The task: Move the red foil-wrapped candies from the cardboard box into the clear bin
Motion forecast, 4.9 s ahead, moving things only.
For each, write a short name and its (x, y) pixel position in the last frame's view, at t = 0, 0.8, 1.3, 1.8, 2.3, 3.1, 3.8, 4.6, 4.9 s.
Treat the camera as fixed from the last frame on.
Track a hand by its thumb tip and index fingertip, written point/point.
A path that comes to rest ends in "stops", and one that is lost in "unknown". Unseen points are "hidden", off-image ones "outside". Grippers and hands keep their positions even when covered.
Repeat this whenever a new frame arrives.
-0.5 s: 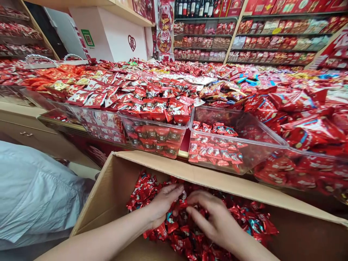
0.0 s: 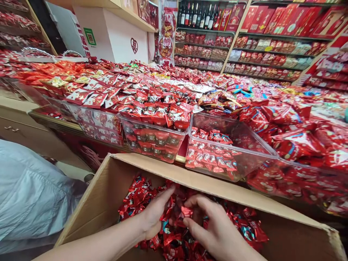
red foil-wrapped candy: hidden hidden hidden hidden hidden hidden (181, 203) (231, 116) (206, 106)
left hand: (176, 189)/(184, 198) (177, 197)/(178, 199) (178, 202)/(180, 203) (179, 207)/(180, 206) (178, 208)/(179, 205) (178, 208)/(180, 207) (181, 213)/(182, 195) (167, 254)/(173, 241) unknown
right hand: (188, 221)/(186, 213) (196, 155)/(197, 147) (199, 152)/(200, 148) (195, 164)/(184, 149) (194, 158)/(188, 147) (194, 149)/(196, 149) (200, 198)/(198, 196) (235, 122)/(236, 123) (207, 121)/(207, 120)

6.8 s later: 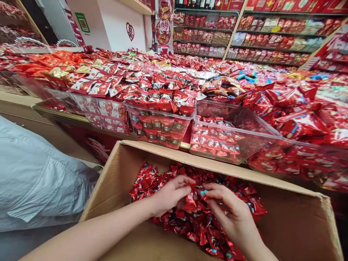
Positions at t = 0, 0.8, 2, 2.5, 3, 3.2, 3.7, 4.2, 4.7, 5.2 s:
red foil-wrapped candy: (201, 193) (208, 183) (219, 120) hidden hidden hidden hidden hidden hidden hidden
red foil-wrapped candy: (190, 202) (184, 199) (182, 187) (185, 185) (189, 183) (189, 186) (193, 187) (202, 185) (237, 118) (226, 125)
left hand: (195, 189)/(195, 186) (189, 183)/(190, 186) (185, 193)/(185, 179) unknown
right hand: (210, 201)/(204, 199) (215, 193)/(212, 182) (221, 121)/(220, 121) unknown

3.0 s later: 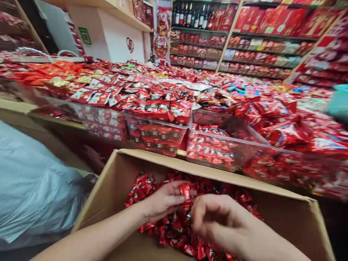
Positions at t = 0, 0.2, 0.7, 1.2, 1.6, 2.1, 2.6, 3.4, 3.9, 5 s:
red foil-wrapped candy: (185, 191) (185, 195) (189, 196) (197, 194) (228, 128) (219, 133) hidden hidden hidden hidden
red foil-wrapped candy: hidden hidden hidden hidden hidden hidden hidden (196, 203) (196, 208) (213, 132)
left hand: (186, 199)/(189, 185) (189, 201)/(191, 191) (188, 193)/(183, 196) (190, 200)/(191, 208) (191, 218)/(189, 213) (186, 229)/(189, 225) unknown
right hand: (203, 230)/(202, 232) (196, 202)/(196, 199) (198, 203)/(195, 194) (206, 197)/(203, 188) (230, 126)/(227, 123) (225, 147)/(219, 146) (218, 137)/(219, 137) (203, 210)/(199, 201) (207, 208)/(197, 207) (217, 145)/(215, 145)

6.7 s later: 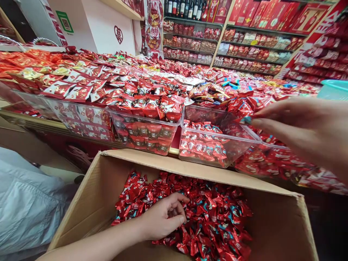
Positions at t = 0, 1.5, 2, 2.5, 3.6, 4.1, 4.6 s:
left hand: (185, 220)/(189, 204) (179, 222)/(187, 215) (179, 225)/(186, 219) (178, 227)/(185, 222) (174, 231)/(183, 226) (177, 245)/(180, 239) (182, 215)/(182, 218)
right hand: (256, 126)/(255, 121) (218, 147)/(224, 145) (207, 151)/(209, 145) (208, 154)/(211, 151) (225, 144)/(225, 144) (226, 121)/(222, 122) (188, 228)/(185, 218)

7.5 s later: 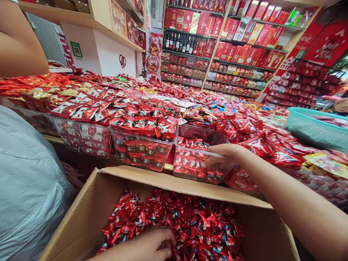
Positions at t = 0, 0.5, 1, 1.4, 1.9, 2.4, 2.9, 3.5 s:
red foil-wrapped candy: hidden hidden (172, 255) (175, 217) (177, 221) (176, 218) (176, 218) (196, 199)
left hand: (167, 254)/(176, 251) outside (173, 252)/(179, 241) (175, 218)/(175, 209) (178, 225)/(179, 220) (178, 223)/(176, 203) (177, 225)/(175, 203) (171, 208)/(175, 209)
right hand: (202, 168)/(210, 170) (202, 168)/(210, 172) (201, 166)/(210, 171) (202, 144)/(205, 147) (183, 240)/(179, 221) (183, 232)/(183, 217) (182, 230)/(185, 236) (207, 212)/(200, 203)

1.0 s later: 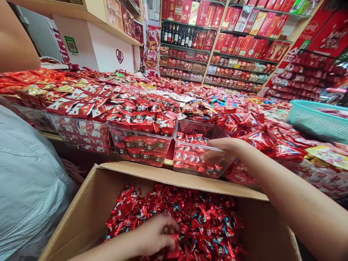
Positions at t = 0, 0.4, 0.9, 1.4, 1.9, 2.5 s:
red foil-wrapped candy: (173, 245) (175, 209) (177, 213) (176, 210) (176, 211) (195, 191)
left hand: (174, 242)/(180, 232) (175, 210)/(175, 202) (178, 217)/(179, 212) (178, 215)/(176, 197) (177, 217)/(175, 196) (171, 201)/(175, 202)
right hand: (201, 160)/(210, 165) (202, 138)/(205, 140) (183, 231)/(178, 213) (183, 223)/(183, 209) (182, 222)/(185, 227) (206, 204)/(200, 196)

